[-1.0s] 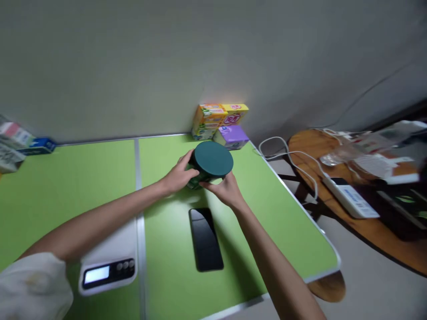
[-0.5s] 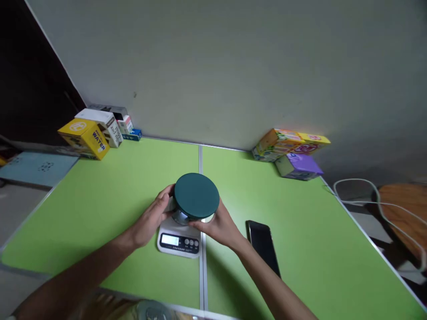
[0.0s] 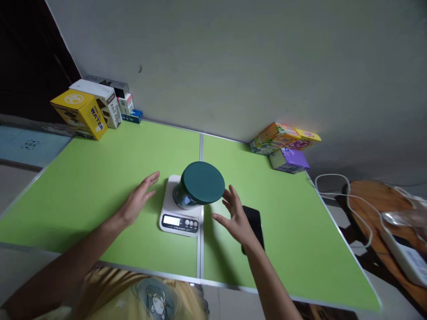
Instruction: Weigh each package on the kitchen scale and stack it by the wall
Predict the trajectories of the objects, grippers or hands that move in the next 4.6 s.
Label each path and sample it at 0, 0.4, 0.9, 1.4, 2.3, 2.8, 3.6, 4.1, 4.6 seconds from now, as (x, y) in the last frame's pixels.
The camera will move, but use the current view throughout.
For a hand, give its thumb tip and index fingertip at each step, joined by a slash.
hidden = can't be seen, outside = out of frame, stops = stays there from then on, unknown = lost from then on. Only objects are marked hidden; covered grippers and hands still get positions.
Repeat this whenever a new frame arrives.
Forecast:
dark green lidded tub: (198, 188) (200, 188) (174, 136) (133, 114) (125, 114) stops
purple tissue pack: (290, 160) (290, 160) (290, 160) (290, 160) (290, 160) (290, 160) (295, 158) (266, 185) (198, 186)
left hand: (148, 176)/(160, 172) (171, 184)/(179, 177) (149, 146)/(155, 139) (130, 135)/(129, 131) (141, 153)/(143, 148) (223, 202)/(221, 193) (302, 156)/(297, 155) unknown
right hand: (212, 213)/(230, 184) (194, 211)/(212, 181) (163, 151)/(176, 139) (124, 126)/(139, 112) (147, 146)/(148, 144) (229, 200)/(222, 193) (312, 162)/(314, 161) (279, 196)/(277, 191) (205, 213)/(214, 190)

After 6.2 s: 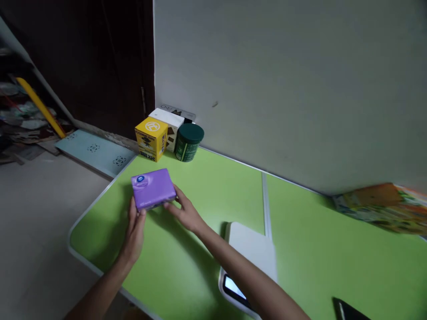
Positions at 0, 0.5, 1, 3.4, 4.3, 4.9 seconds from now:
purple tissue pack: (153, 189) (138, 169) (139, 162) stops
orange soap multipack: (374, 205) (374, 205) (374, 205) (276, 255) (265, 255) (254, 241)
left hand: (144, 206)/(135, 195) (143, 183)/(126, 179) (145, 174)/(127, 171) unknown
right hand: (163, 204)/(168, 182) (147, 167)/(154, 165) (148, 158)/(148, 166) outside/(333, 284) outside/(329, 297) (264, 254)/(259, 223)

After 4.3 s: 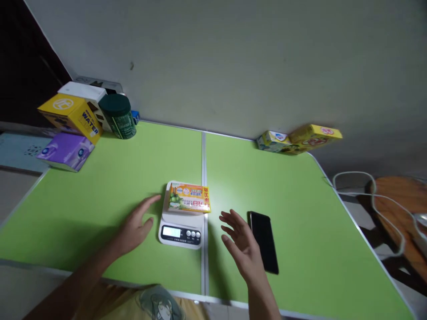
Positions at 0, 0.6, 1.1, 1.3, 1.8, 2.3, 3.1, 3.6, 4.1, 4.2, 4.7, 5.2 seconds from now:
orange soap multipack: (189, 198) (175, 190) (104, 148) (102, 142) (100, 137) stops
yellow and white Safeguard soap box: (274, 140) (274, 140) (274, 140) (274, 140) (274, 140) (274, 140) (274, 140) (274, 140) (284, 138) (280, 141) (203, 192) (189, 201)
left hand: (151, 218)/(159, 196) (159, 206)/(160, 177) (107, 158)/(93, 151) (106, 154)/(87, 144) (103, 152)/(88, 145) (104, 154)/(86, 145) (188, 220)/(198, 206) (259, 176)/(264, 159) (274, 150)/(280, 132) (268, 156)/(274, 135) (178, 226)/(187, 194) (153, 216)/(155, 192)
right hand: (226, 232)/(231, 211) (183, 197)/(179, 175) (112, 151)/(118, 143) (104, 145)/(111, 136) (103, 139)/(106, 136) (109, 148)/(111, 145) (207, 232)/(191, 211) (290, 166)/(290, 160) (285, 147)/(290, 137) (282, 153)/(286, 143) (218, 221)/(222, 191) (229, 231)/(228, 219)

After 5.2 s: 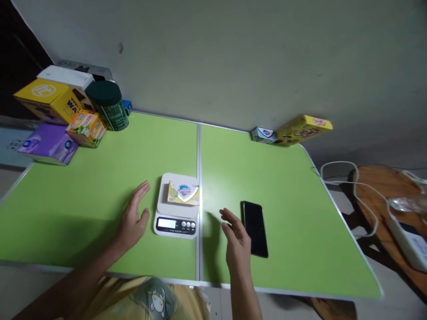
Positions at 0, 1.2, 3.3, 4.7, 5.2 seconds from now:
yellow and white Safeguard soap box: (183, 193) (115, 155) hidden (80, 115) (80, 115)
white and blue Safeguard soap box: (264, 135) (264, 135) (264, 135) (190, 183) (181, 189)
left hand: (147, 209)/(149, 185) (109, 174)/(110, 160) (213, 175)/(215, 171) unknown
right hand: (222, 220)/(222, 208) (123, 164)/(129, 149) (263, 180)/(257, 175) (208, 207)/(208, 187) (215, 213)/(216, 199)

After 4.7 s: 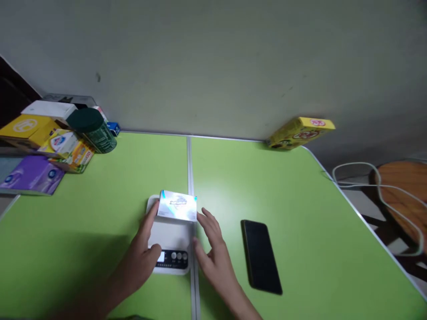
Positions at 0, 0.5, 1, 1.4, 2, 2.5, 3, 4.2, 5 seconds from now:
white and blue Safeguard soap box: (177, 206) (168, 214) (168, 214) (131, 229) (56, 141) (55, 137) hidden hidden (52, 140)
tall yellow snack box: (300, 132) (300, 132) (300, 132) (300, 132) (300, 132) (300, 132) (300, 132) (294, 153) (173, 215)
right hand: (196, 236)/(195, 212) (205, 243)/(206, 225) (181, 231)/(178, 204) (144, 234)/(129, 212) (143, 229)/(137, 214) (146, 229)/(140, 215) (187, 258)/(177, 239) (296, 161)/(296, 151) (196, 237)/(195, 207)

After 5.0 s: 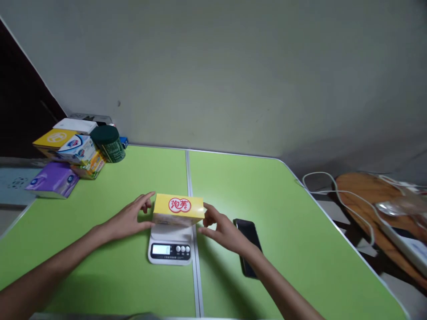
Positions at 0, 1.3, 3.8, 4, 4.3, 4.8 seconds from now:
tall yellow snack box: (178, 211) (72, 203) (62, 178) stops
white digital kitchen scale: (171, 236) (171, 236) (168, 228) stops
left hand: (153, 222)/(155, 192) (75, 222)/(65, 223) unknown
right hand: (198, 227)/(196, 205) (130, 216)/(128, 203) (185, 231)/(187, 218) (185, 230)/(187, 218) (184, 230)/(187, 218) (196, 233)/(197, 225)

